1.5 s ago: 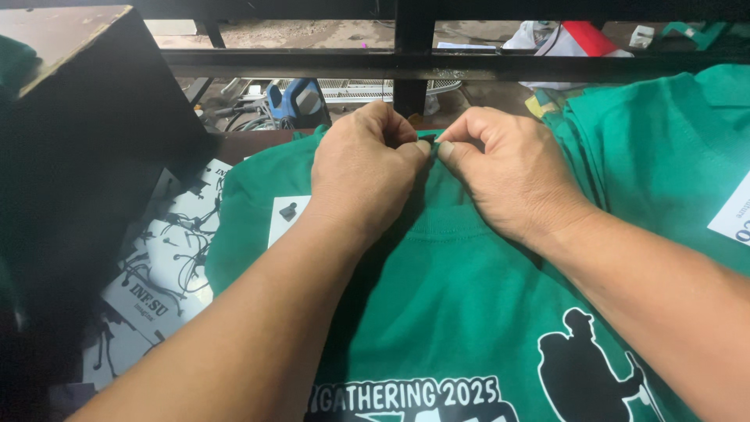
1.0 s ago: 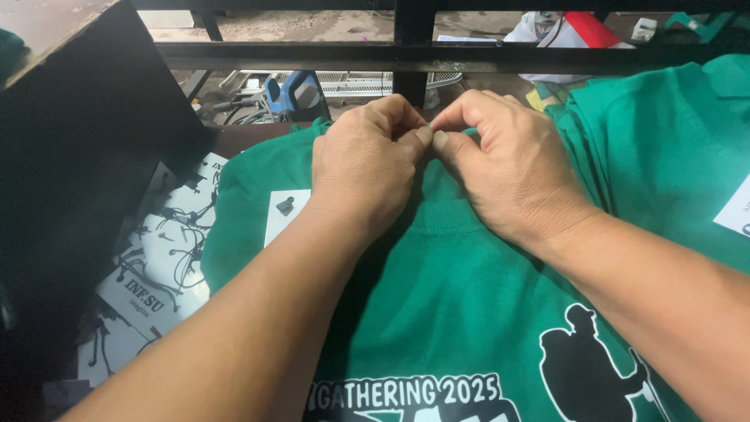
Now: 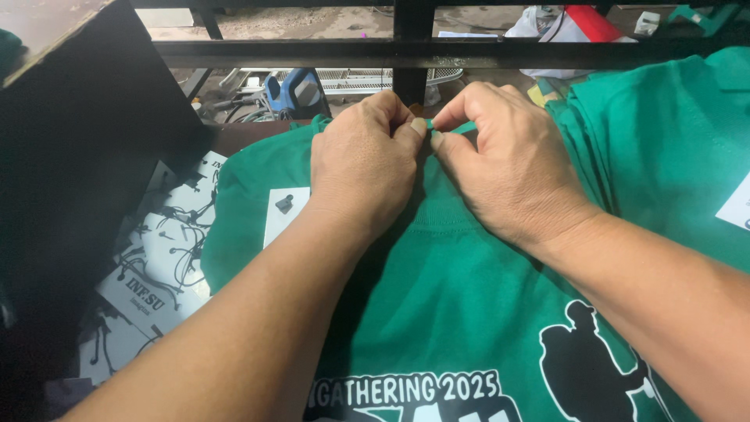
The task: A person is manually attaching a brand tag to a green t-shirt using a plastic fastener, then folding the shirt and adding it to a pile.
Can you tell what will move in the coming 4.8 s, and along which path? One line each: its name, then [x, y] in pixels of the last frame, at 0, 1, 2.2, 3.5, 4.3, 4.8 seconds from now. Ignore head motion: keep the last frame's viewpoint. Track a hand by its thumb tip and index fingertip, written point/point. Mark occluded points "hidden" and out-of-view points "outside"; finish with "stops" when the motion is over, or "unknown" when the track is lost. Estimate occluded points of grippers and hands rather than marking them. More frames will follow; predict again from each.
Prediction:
green printed t-shirt: [434, 318] [438, 317] [438, 317] [438, 317] [456, 321] [470, 331]
white brand tag with black cord: [286, 218] [277, 202] [329, 198] [341, 419] stops
left hand: [417, 122]/[406, 139] [405, 109]/[405, 128] [308, 182]/[299, 186] outside outside outside
right hand: [441, 138]/[443, 130] [490, 110]/[486, 120] [594, 96]/[607, 97] [547, 270]/[545, 198] [644, 282]/[630, 266] [655, 317]/[629, 286]

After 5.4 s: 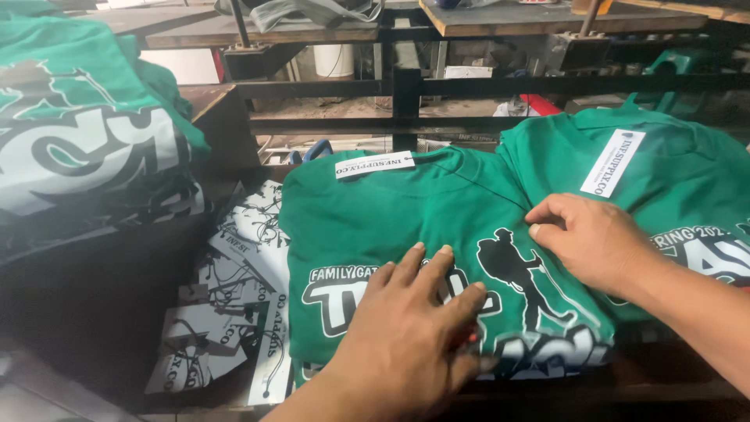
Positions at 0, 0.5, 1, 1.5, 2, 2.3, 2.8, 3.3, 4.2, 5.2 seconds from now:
green printed t-shirt: [439, 250] [441, 231] [439, 236] [439, 240] [442, 244] [439, 243] [442, 235] [436, 240] [441, 247] [439, 237]
left hand: [492, 365]/[481, 289] [461, 258]/[434, 283] [342, 271]/[337, 259] [318, 236]/[322, 244] [333, 273]/[309, 201] [314, 229]/[316, 270] [284, 200]/[339, 230] [341, 196]/[334, 217] [354, 211]/[349, 216] [359, 216]/[352, 205]
right hand: [538, 228]/[531, 227] [538, 203]/[536, 225] [544, 260]/[547, 220] [557, 260]/[567, 218] [547, 253]/[558, 224] [548, 236]/[545, 226] [544, 231]/[541, 204] [511, 204]/[515, 206] [497, 199]/[527, 161] [517, 200]/[554, 157]

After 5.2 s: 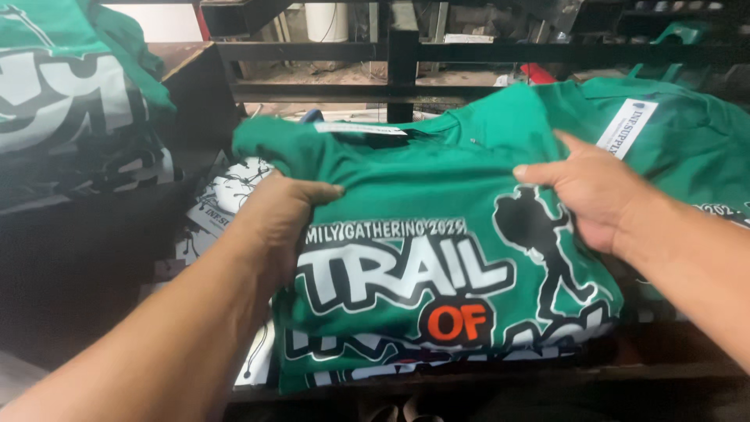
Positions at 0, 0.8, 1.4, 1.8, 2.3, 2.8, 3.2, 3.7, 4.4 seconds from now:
green printed t-shirt: [434, 217] [660, 61] [683, 170] [671, 194] [682, 174] [657, 210] [646, 200] stops
left hand: [348, 194]/[340, 181] [565, 3]/outside [635, 100]/[589, 97] [633, 132]/[596, 140] [638, 110]/[598, 119] [513, 225]/[583, 163] [578, 156]/[535, 145] [439, 172]/[406, 143] [441, 174]/[403, 142]
right hand: [518, 179]/[559, 133] outside outside outside outside outside [715, 143]/[730, 111] [657, 138]/[669, 108] [657, 140]/[671, 111]

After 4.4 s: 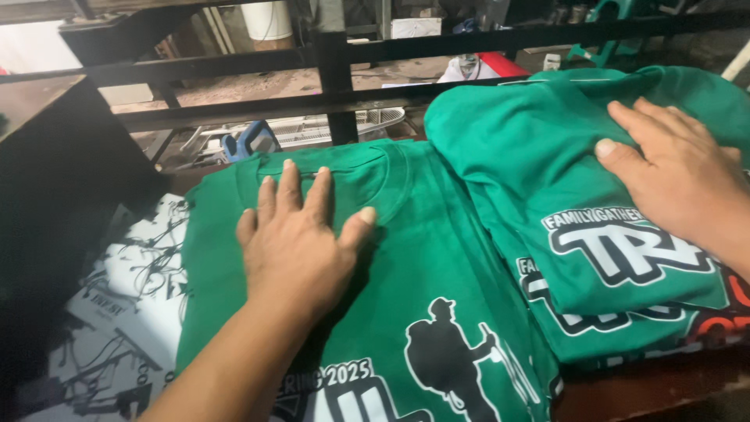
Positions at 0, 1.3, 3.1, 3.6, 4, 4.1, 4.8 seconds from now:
left hand: [367, 209]/[323, 171] [169, 254]/[133, 260] [113, 283]/[131, 277] [137, 228]/[133, 236] [108, 263]/[111, 253] [140, 250]/[127, 249] [131, 226]/[112, 219]
right hand: [605, 140]/[617, 102] [574, 133]/[571, 88] [373, 203]/[363, 172] [386, 206]/[375, 173] [384, 202]/[371, 168] [383, 204]/[370, 169] [370, 205]/[359, 170]

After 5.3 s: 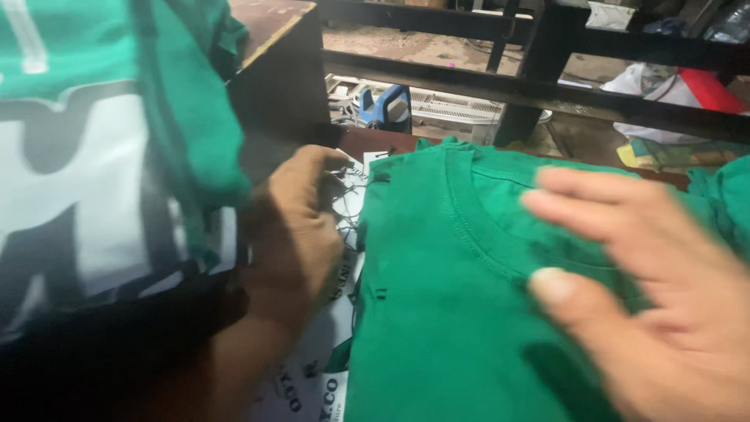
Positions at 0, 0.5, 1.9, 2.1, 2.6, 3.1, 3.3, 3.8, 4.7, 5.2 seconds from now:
white brand tag with black cord: hidden hidden [358, 213] [386, 187] hidden hidden hidden hidden [378, 315] [463, 243]
left hand: [307, 213]/[349, 165] [349, 170]/[377, 159] [344, 212]/[352, 200] [367, 175]/[376, 178] [476, 106]/[480, 108] [492, 191]/[475, 201] [490, 248]/[479, 249] [532, 248]/[520, 237] [495, 237]/[488, 186] [473, 242]/[446, 181]
right hand: [545, 277]/[533, 204] [417, 336]/[399, 286] [440, 316]/[421, 268] [451, 294]/[435, 229] [525, 197]/[522, 218] [599, 286]/[581, 251] [605, 306]/[603, 302] [574, 366]/[567, 275] [660, 252]/[624, 257] [680, 245]/[665, 252]

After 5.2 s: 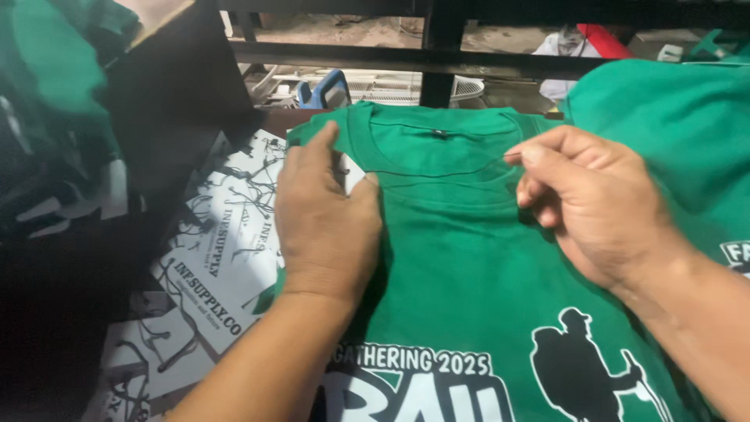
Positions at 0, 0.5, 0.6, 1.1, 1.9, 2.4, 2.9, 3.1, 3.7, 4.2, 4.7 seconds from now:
white brand tag with black cord: [348, 176] [349, 180] [350, 182] [371, 190] [361, 192] [360, 194] [326, 214] [331, 213] [324, 211] [319, 210] [293, 215]
left hand: [364, 178]/[332, 128] [381, 180]/[322, 129] [366, 188]/[319, 123] [360, 185]/[363, 185] [326, 164]/[336, 137] [349, 190]/[329, 201] [439, 180]/[429, 196] [463, 161]/[458, 193] [367, 189]/[366, 194] [526, 170]/[497, 118] [430, 169]/[422, 178]
right hand: [522, 154]/[513, 162] [507, 179]/[493, 174] [508, 181]/[496, 170] [504, 189]/[496, 171] [499, 192]/[496, 166] [498, 191]/[497, 168] [467, 208]/[452, 176] [462, 185]/[456, 173] [560, 107]/[564, 115] [516, 134]/[521, 132] [484, 168]/[493, 174]

